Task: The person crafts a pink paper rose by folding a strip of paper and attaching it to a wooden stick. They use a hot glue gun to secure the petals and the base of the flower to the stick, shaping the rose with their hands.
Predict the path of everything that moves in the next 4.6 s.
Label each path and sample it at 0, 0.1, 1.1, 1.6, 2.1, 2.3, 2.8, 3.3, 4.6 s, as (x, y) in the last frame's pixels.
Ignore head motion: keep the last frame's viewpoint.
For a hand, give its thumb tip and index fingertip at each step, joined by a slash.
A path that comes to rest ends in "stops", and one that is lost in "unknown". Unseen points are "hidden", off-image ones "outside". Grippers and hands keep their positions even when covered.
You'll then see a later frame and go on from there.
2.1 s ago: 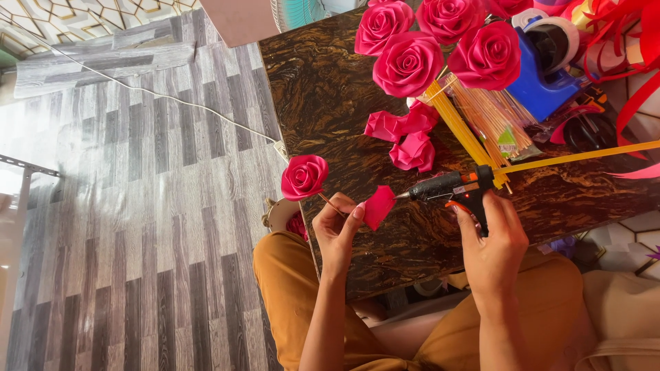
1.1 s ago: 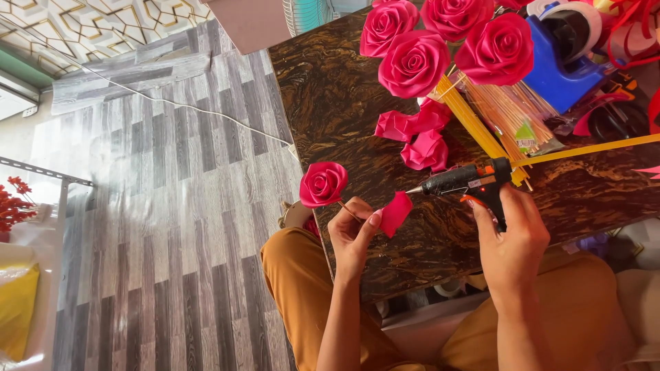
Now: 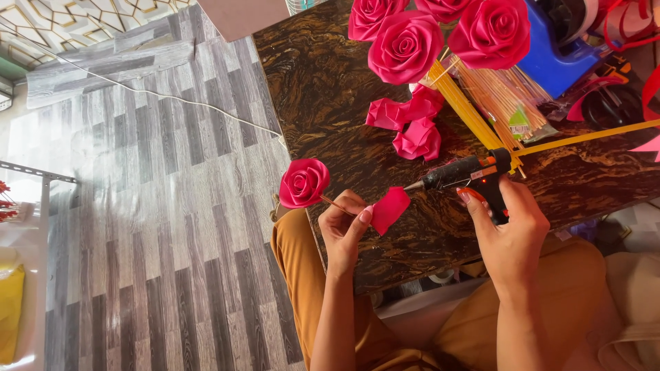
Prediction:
pink rose on a wooden stick: (304, 183) (305, 183) (298, 191) (292, 185) (309, 171) (322, 169) (322, 166) (313, 154) (330, 184)
folded pink petal: (389, 210) (389, 210) (390, 213) (384, 212) (399, 222) (405, 231) (412, 263) (424, 263) (393, 191)
black hot glue gun: (473, 174) (473, 174) (456, 184) (439, 190) stops
left hand: (369, 209)/(366, 219) (369, 209)/(367, 219) (369, 214)/(367, 222) (362, 212)/(362, 220) (372, 218)/(369, 226) (379, 223)/(376, 229) (366, 214)/(380, 227) (361, 201)/(366, 219) (394, 216)/(383, 205)
right hand: (467, 192)/(485, 185) (467, 193)/(484, 189) (450, 202)/(480, 185) (452, 207)/(460, 198) (388, 222)/(382, 195) (399, 228)/(393, 213) (410, 256)/(404, 253) (436, 261)/(423, 249) (397, 197)/(393, 195)

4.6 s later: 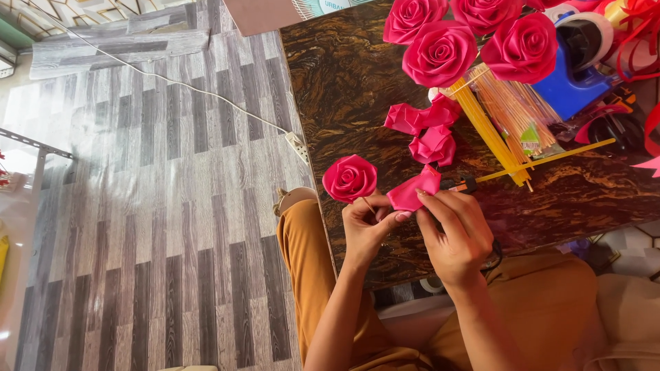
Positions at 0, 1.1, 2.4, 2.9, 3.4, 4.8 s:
pink rose on a wooden stick: (350, 179) (372, 155) (394, 224) (406, 230) (413, 239) (403, 255)
folded pink petal: (414, 191) (444, 198) (436, 250) (446, 248) (452, 246) hidden
left hand: (410, 216)/(399, 204) (374, 191)/(379, 182) (396, 253)/(411, 242) (393, 263)/(415, 235) (394, 259)/(409, 252) (406, 248)/(407, 252)
right hand: (420, 195)/(418, 192) (451, 213)/(455, 209) (438, 266)/(450, 262) (442, 267)/(452, 261) (440, 269)/(453, 265) (444, 272)/(463, 244)

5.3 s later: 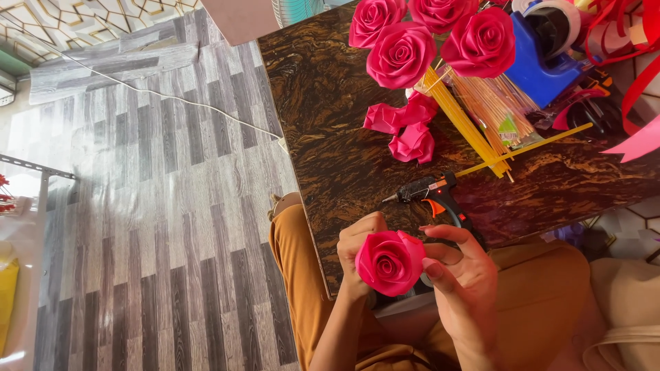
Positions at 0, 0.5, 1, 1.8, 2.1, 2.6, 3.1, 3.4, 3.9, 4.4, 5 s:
pink rose on a wooden stick: (389, 263) (395, 262) (399, 261) (399, 260) (398, 258) (385, 237) (382, 237) (395, 230) (398, 220) (398, 227) (402, 233)
left hand: (388, 244)/(385, 258) (389, 247)/(383, 260) (387, 258)/(384, 257) (382, 257)/(385, 255) (380, 259)/(376, 255) (377, 227)/(378, 242) (388, 220)/(379, 244) (378, 218)/(379, 245) (386, 233)/(395, 239) (391, 229)/(392, 245) (394, 239)/(398, 245)
right hand: (427, 265)/(430, 233) (429, 261)/(441, 232) (428, 263)/(441, 231) (435, 253)/(440, 225) (414, 236)/(427, 192) (417, 217)/(410, 209) (407, 237)/(401, 230) (407, 234)/(403, 225) (411, 231)/(423, 225) (413, 240)/(421, 237) (424, 244)/(424, 250)

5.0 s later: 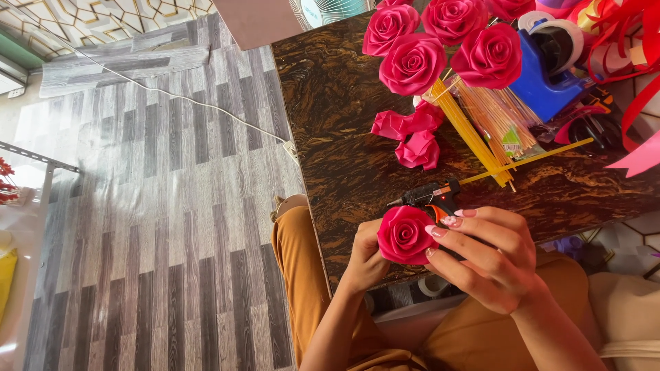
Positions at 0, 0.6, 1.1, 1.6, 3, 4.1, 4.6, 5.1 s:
pink rose on a wooden stick: (406, 235) (412, 253) (420, 262) (409, 227) (427, 192) (428, 185) (427, 190) (431, 200)
left hand: (398, 241)/(401, 248) (405, 254)/(420, 248) (407, 257)/(424, 260) (402, 226)/(405, 243) (414, 195)/(422, 210) (403, 198)/(410, 220) (405, 198)/(409, 224) (408, 203)/(411, 225)
right hand: (429, 244)/(428, 250) (432, 259)/(451, 259) (439, 270)/(446, 274) (431, 243)/(427, 236) (403, 235)/(431, 198) (402, 197)/(415, 187) (412, 190)/(419, 195) (405, 210)/(418, 205)

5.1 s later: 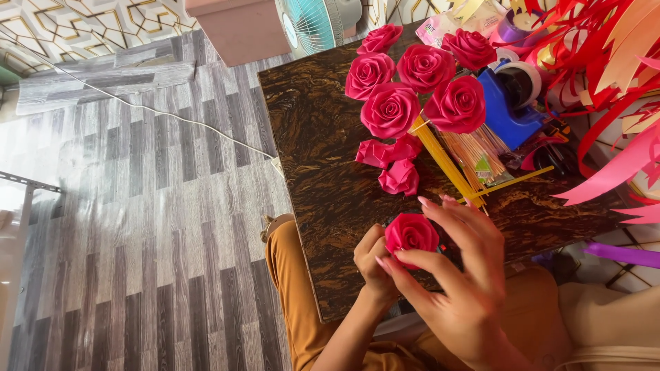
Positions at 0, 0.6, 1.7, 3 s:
pink rose on a wooden stick: (410, 239) (416, 256) (409, 243) (400, 246)
left hand: (391, 236)/(394, 256) (415, 259)/(425, 256) (405, 244)/(403, 261) (397, 248)/(401, 259)
right hand: (386, 257)/(397, 252) (446, 280)/(449, 257) (424, 250)/(421, 247) (424, 266)/(421, 257)

